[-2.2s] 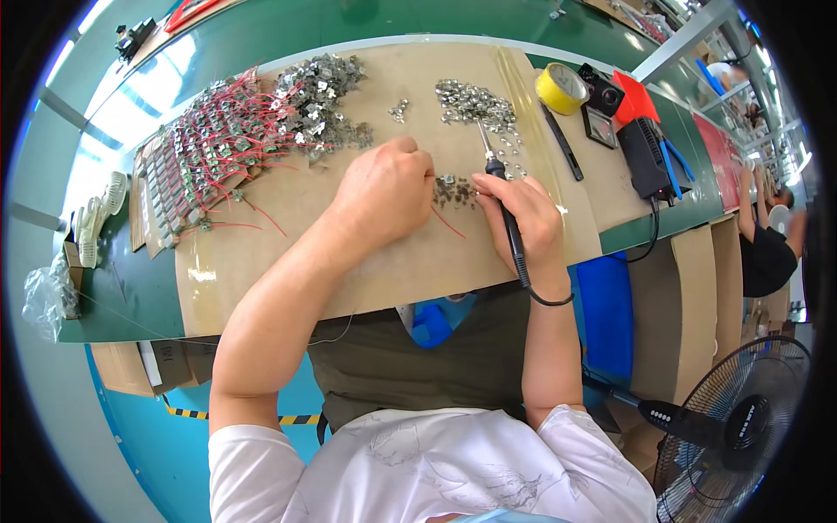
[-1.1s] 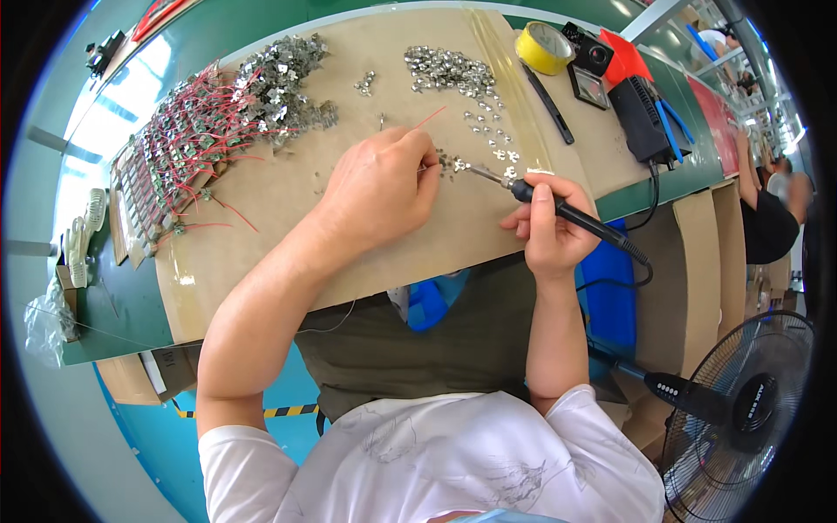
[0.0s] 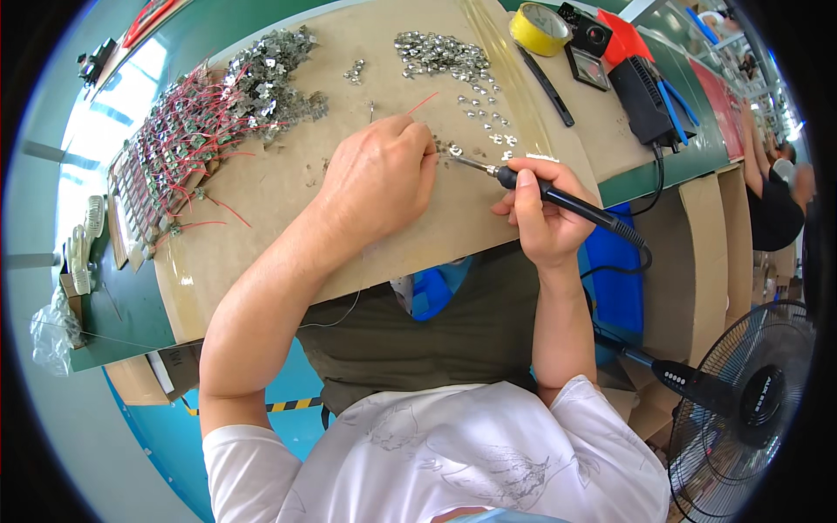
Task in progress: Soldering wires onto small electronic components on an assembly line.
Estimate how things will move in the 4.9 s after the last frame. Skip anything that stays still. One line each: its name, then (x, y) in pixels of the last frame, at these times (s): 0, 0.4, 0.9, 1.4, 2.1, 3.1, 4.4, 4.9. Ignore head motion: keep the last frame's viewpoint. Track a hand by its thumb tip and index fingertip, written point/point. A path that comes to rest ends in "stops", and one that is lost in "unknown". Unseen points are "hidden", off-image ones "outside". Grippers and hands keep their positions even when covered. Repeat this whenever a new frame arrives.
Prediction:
black soldering iron: (549, 194) (548, 193) (557, 193) (553, 191) (542, 193) (541, 195) (585, 113) (450, 62)
small circuit assembly with red wires: (418, 106) (417, 105) (424, 101) (418, 103) (423, 130) (428, 147) (431, 151) hidden
left hand: (423, 157)/(417, 156) (427, 157)/(419, 157) (427, 140)/(420, 138) (417, 124)/(413, 97) (420, 135)/(417, 131) (421, 150)/(417, 144) (413, 153)/(412, 152) (416, 165)/(417, 155)
right hand: (522, 171)/(513, 161) (516, 172)/(511, 164) (529, 171)/(519, 162) (525, 166)/(515, 161) (515, 169)/(507, 160) (514, 173)/(508, 163) (558, 91)/(557, 68) (411, 55)/(388, 42)

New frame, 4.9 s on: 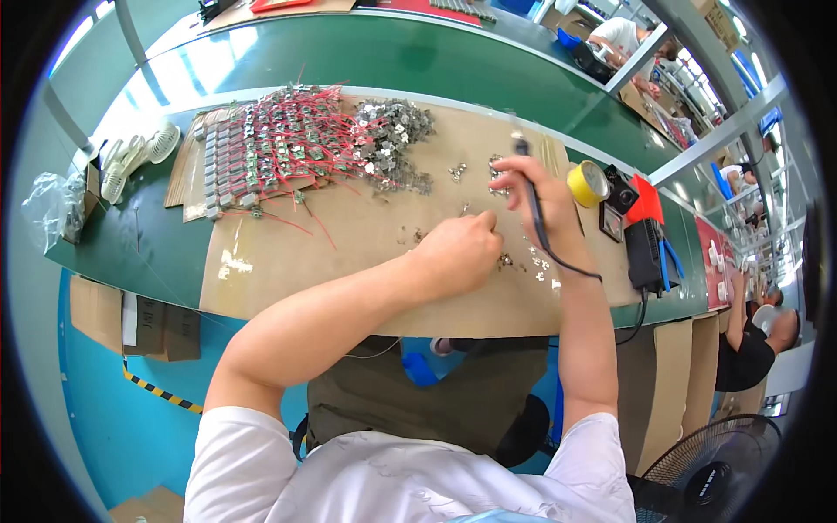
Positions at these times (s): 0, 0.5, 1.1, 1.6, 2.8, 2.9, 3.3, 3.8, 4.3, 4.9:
black soldering iron: (532, 196) hidden hidden (436, 125) (475, 172) (473, 170) (473, 174) (550, 219) (529, 229) (527, 240)
small circuit assembly with red wires: hidden hidden hidden hidden hidden hidden hidden (487, 91) (505, 71) (505, 71)
thin silver solder wire: (390, 348) hidden hidden hidden hidden hidden hidden hidden (357, 356) hidden
left hand: (474, 260)/(476, 253) (463, 245)/(470, 240) (459, 220)/(461, 211) (459, 217)/(456, 213) (406, 207)/(376, 181) (396, 211)/(368, 190) (393, 217)/(376, 205) (432, 90)/(409, 97) (460, 128)/(440, 145) (210, 129)/(212, 115)
right hand: (508, 179)/(498, 163) (406, 168)/(389, 151) (401, 152)/(387, 133) (434, 149)/(428, 125) (461, 197)/(467, 166) (457, 198)/(463, 166) (453, 202)/(460, 171) (530, 204)/(544, 191) (508, 226)/(514, 210) (508, 240)/(509, 222)

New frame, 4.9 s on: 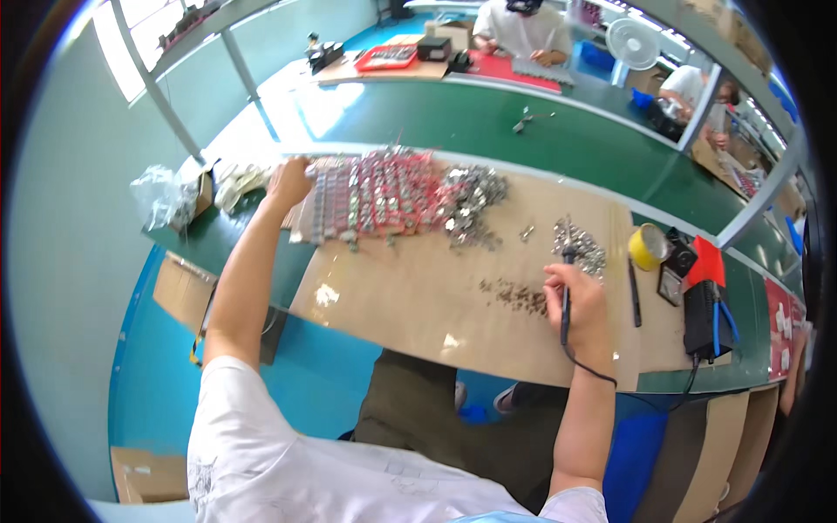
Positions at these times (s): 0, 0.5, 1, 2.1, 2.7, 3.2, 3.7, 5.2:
black soldering iron: (566, 288) (554, 279) (568, 289) (550, 284) (553, 285) (555, 287) (583, 305) (579, 327)
left hand: (303, 177)/(305, 165) (297, 168)/(305, 158) (277, 151)/(274, 145) (511, 236)/(503, 234) (504, 248)/(493, 251) (506, 265)/(500, 262) (504, 277)/(500, 273) (502, 285)/(499, 282)
right hand: (550, 287)/(549, 270) (545, 276)/(543, 262) (535, 286)/(534, 268) (536, 292)/(530, 271) (533, 292)/(528, 270) (534, 292)/(531, 269) (565, 294)/(576, 267) (565, 307)/(561, 301)

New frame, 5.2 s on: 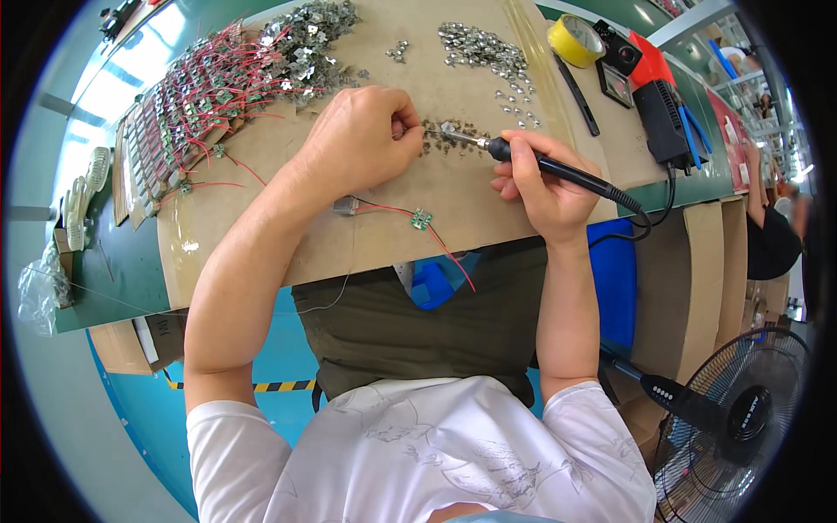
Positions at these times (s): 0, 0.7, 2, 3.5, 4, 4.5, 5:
black soldering iron: (543, 165) (545, 165) (466, 189) (473, 175) (520, 133) (481, 130) (530, 186)
small circuit assembly with red wires: (415, 217) (415, 217) (396, 176) (376, 162) (421, 164) stops
left hand: (411, 132)/(406, 130) (416, 135)/(407, 130) (410, 174)/(421, 159) (407, 132)/(398, 137) (419, 139)/(410, 134) (415, 134)/(406, 130) (419, 132)/(408, 129)
right hand: (515, 141)/(506, 133) (516, 144)/(507, 134) (443, 194)/(446, 159) (450, 171)/(457, 134) (488, 131)/(488, 97) (457, 132)/(447, 99) (506, 175)/(510, 135)

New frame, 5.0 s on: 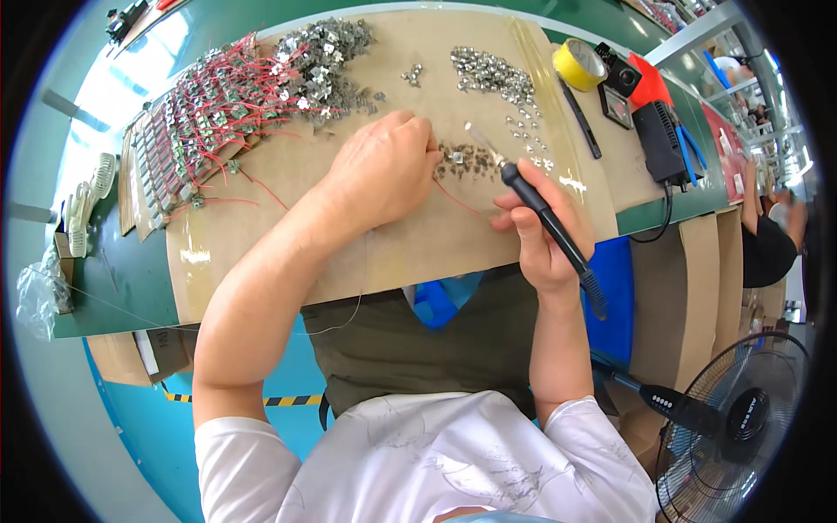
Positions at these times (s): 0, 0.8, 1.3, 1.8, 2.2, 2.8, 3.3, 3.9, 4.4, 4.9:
black soldering iron: (539, 209) (535, 210) (534, 210) (561, 204) (575, 188) (505, 187) (503, 185) (523, 184) (517, 187) (577, 188)
small circuit assembly with red wires: (437, 184) (437, 184) (438, 184) (439, 184) (434, 183) (418, 177) (421, 175) (442, 181) (422, 172) (451, 174)
right hand: (518, 199)/(521, 161) (512, 191)/(508, 172) (510, 194)/(507, 175) (543, 186)/(539, 161) (557, 166)/(564, 143) (495, 180)/(491, 155) (491, 176)/(489, 150) (504, 173)/(500, 148) (497, 176)/(493, 157) (559, 180)/(565, 149)

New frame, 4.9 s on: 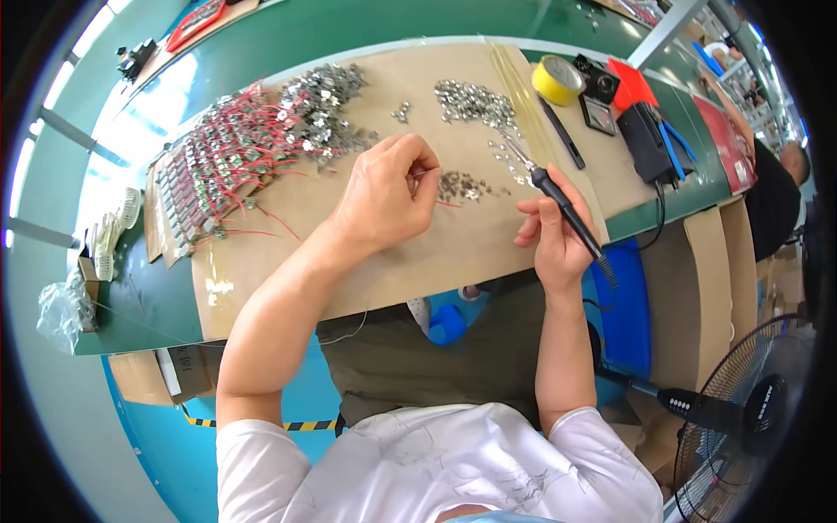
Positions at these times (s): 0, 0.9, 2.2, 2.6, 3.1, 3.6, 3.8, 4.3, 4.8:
black soldering iron: (560, 203) (548, 233) (550, 234) (557, 230) (547, 226) (547, 233) stops
small circuit assembly with red wires: (441, 203) hidden (453, 215) (443, 188) (455, 190) stops
thin silver solder wire: (361, 326) (377, 327) (380, 325) (376, 326) (363, 327) stops
left hand: (431, 174)/(425, 174) (445, 196)/(439, 195) (455, 199)/(452, 197) (444, 187)/(441, 182) (443, 198)/(437, 192) (444, 189)/(437, 183) (447, 195)/(444, 190) stops
right hand: (541, 197)/(546, 167) (528, 213)/(519, 207) (528, 214)/(520, 207) (536, 211)/(526, 199) (525, 207)/(517, 194) (527, 213)/(519, 204) stops

